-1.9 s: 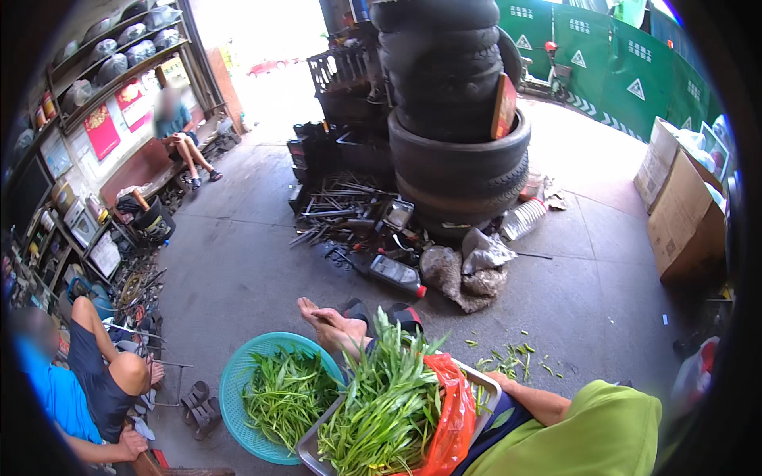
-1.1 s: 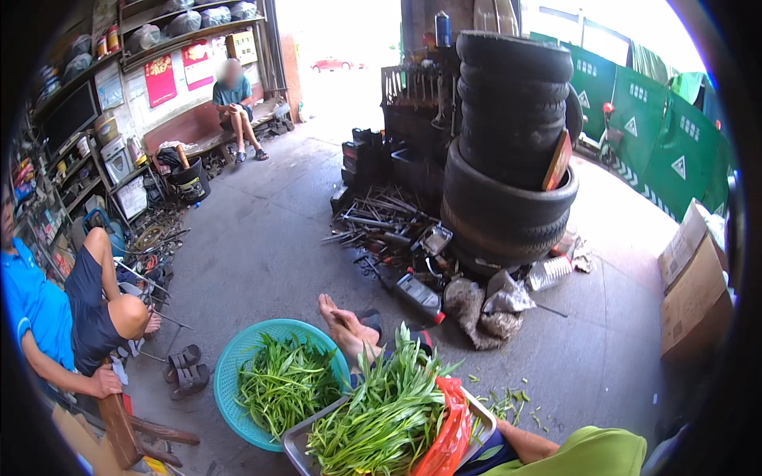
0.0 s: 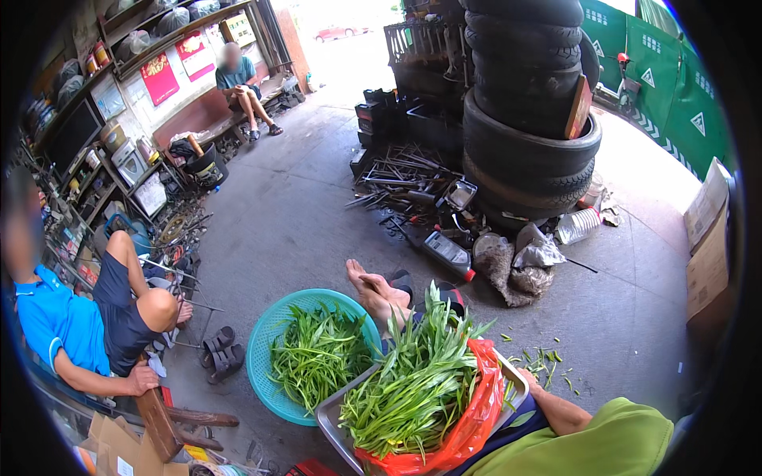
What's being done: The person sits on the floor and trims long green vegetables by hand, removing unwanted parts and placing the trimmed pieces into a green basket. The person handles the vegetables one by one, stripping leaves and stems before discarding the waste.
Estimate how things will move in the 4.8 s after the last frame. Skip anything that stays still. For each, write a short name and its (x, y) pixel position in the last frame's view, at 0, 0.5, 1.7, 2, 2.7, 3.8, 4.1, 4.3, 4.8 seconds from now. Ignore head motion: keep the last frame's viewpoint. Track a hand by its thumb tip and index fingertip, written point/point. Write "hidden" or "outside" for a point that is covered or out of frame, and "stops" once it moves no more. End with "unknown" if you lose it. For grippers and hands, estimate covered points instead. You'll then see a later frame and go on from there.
water spinach stalk: hidden hidden hidden hidden hidden (384, 413) (399, 429) (398, 417) hidden
left hand: (353, 432)/(366, 429) (353, 438)/(366, 434) outside/(312, 472) (322, 474)/(314, 470) (381, 432)/(381, 420) (430, 429)/(424, 418) (447, 430)/(448, 419) (452, 429)/(452, 420) (308, 394)/(293, 383)
right hand: (506, 381)/(510, 378) (502, 380)/(505, 378) (522, 353)/(517, 369) (526, 347)/(521, 359) (492, 392)/(498, 388) (464, 430)/(462, 426) (474, 416)/(472, 416) (486, 405)/(482, 409) (542, 347)/(540, 348)

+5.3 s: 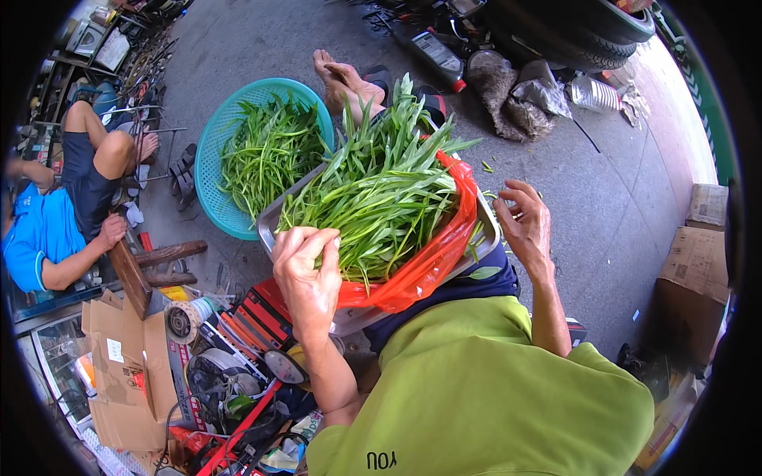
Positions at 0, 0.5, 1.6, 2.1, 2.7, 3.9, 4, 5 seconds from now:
water spinach stalk: hidden hidden (207, 298) (300, 243) (325, 235) (344, 239) stops
left hand: (333, 242)/(330, 230) (314, 261)/(307, 242) (267, 333)/(263, 312) (328, 266)/(326, 248) (351, 263)/(347, 240) (374, 286)/(377, 264) (375, 286)/(378, 264) (366, 258)/(361, 251)
right hand: (499, 203)/(501, 195) (435, 239)/(436, 232) (414, 266)/(412, 261) (397, 284)/(391, 275) (440, 234)/(434, 234) (432, 270)/(425, 277) (431, 271)/(424, 278) (414, 275)/(410, 276)

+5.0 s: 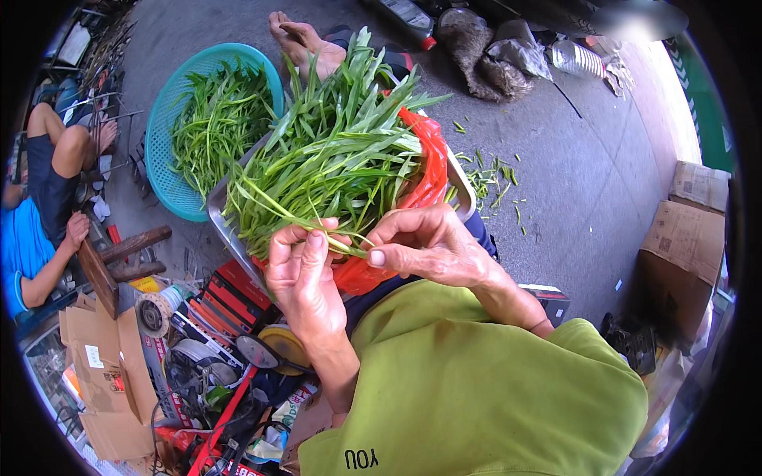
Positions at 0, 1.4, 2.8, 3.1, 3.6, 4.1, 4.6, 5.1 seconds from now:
water spinach stalk: (292, 220) (232, 257) hidden hidden hidden hidden hidden hidden
branched water spinach stalk: hidden hidden (262, 180) (223, 192) (234, 203) (241, 243) (235, 245) (226, 253)
yellowish leaf: hidden hidden hidden (260, 199) (270, 217) hidden hidden hidden
left hand: (315, 237)/(310, 229) (303, 255)/(282, 250) (206, 261)/(191, 236) (218, 206)/(219, 178) (232, 221)/(233, 190) (208, 242)/(236, 209) (293, 229)/(262, 212) (284, 232)/(255, 215)
right hand: (373, 254)/(370, 255) (458, 164)/(446, 174) (456, 164)/(454, 156) (384, 242)/(380, 234) (308, 236)/(307, 210) (291, 234)/(294, 239) (306, 197)/(304, 207) (335, 237)/(333, 226)

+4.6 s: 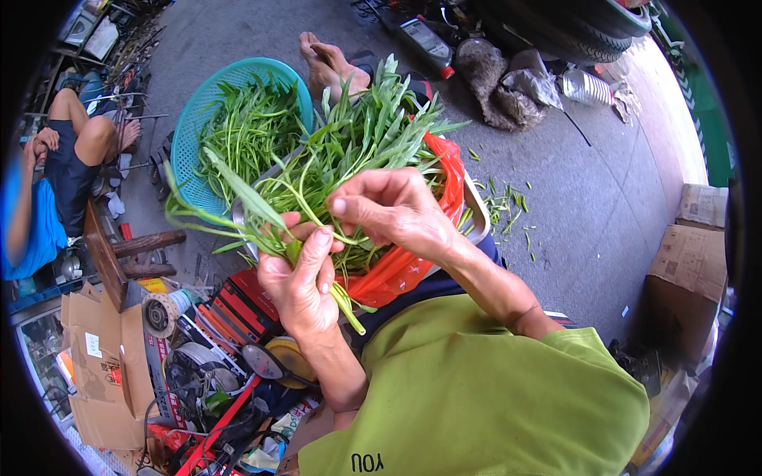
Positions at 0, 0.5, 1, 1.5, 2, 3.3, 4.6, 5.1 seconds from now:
branched water spinach stalk: (264, 242) (255, 249) (267, 262) (268, 255) (259, 262) (229, 282) (254, 172) (312, 175)
thin leafy side shoot: (298, 196) (291, 210) (316, 197) (317, 216) (316, 212) hidden hidden hidden
yellowish leaf: hidden hidden hidden hidden hidden hidden (270, 176) (316, 160)
left hand: (323, 231)/(293, 214) (314, 233)/(287, 216) (313, 242)/(297, 229) (324, 232)/(291, 211) (344, 247)/(328, 245) (291, 257)/(276, 250) (224, 151)/(282, 125) (280, 213)/(323, 176)
right hand: (339, 202)/(335, 212) (361, 243)/(359, 233) (362, 230)/(360, 230) (361, 249)/(367, 252) (362, 260)/(366, 254) (485, 153)/(476, 157) (347, 271)/(345, 216) (390, 228)/(377, 235)

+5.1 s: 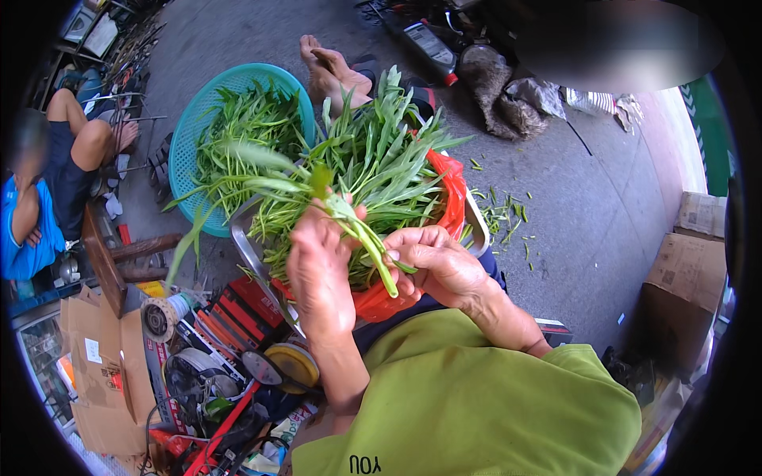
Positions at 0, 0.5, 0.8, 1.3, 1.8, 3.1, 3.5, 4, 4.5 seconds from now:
branched water spinach stalk: (316, 196) (349, 205) (341, 218) (322, 211) (320, 221) (217, 240) (253, 190) (234, 221) (220, 264)
yellowish leaf: (320, 181) (389, 197) (425, 206) (571, 190) hidden hidden hidden hidden hidden
left hand: (284, 238)/(326, 195) (389, 265)/(385, 247) (385, 256)/(386, 244) (367, 245)/(363, 235) (382, 269)/(375, 251) (310, 283)/(285, 278) (292, 279)/(276, 255) (291, 273)/(278, 259) (258, 279)/(253, 268)
right hand: (394, 250)/(381, 256) (403, 259)/(398, 264) (417, 269)/(426, 265) (537, 231)/(528, 246) (400, 273)/(393, 255) (276, 284)/(288, 282) (305, 287)/(322, 294) (314, 274)/(308, 263) (313, 346)/(296, 337)

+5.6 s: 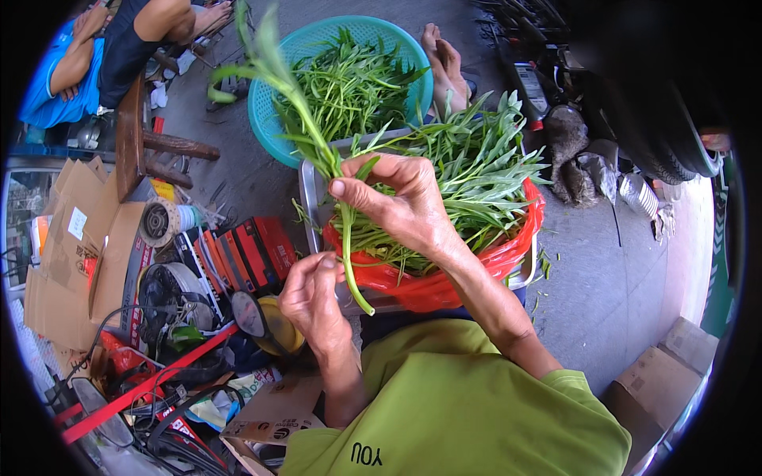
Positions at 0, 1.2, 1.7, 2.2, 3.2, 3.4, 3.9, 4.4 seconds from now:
branched water spinach stalk: (324, 155) (321, 208) (315, 227) (322, 221) (417, 171) (433, 165) (428, 169) hidden
small green leaf sprig: hidden hidden hidden hidden hidden (372, 236) (335, 272) (235, 138)
left hand: (327, 261)/(328, 255) (298, 286)/(291, 278) (333, 246)/(323, 233) (347, 241)/(344, 216) (404, 235)/(388, 226) (412, 253)/(395, 243) (375, 263)/(355, 254) (272, 129)/(256, 115)
right hand: (335, 187)/(341, 187) (335, 227)/(327, 228) (366, 253)/(372, 231) (396, 266)/(400, 269) (535, 246)/(541, 224) (440, 257)/(434, 233) (399, 263)/(402, 249) (328, 93)/(320, 77)

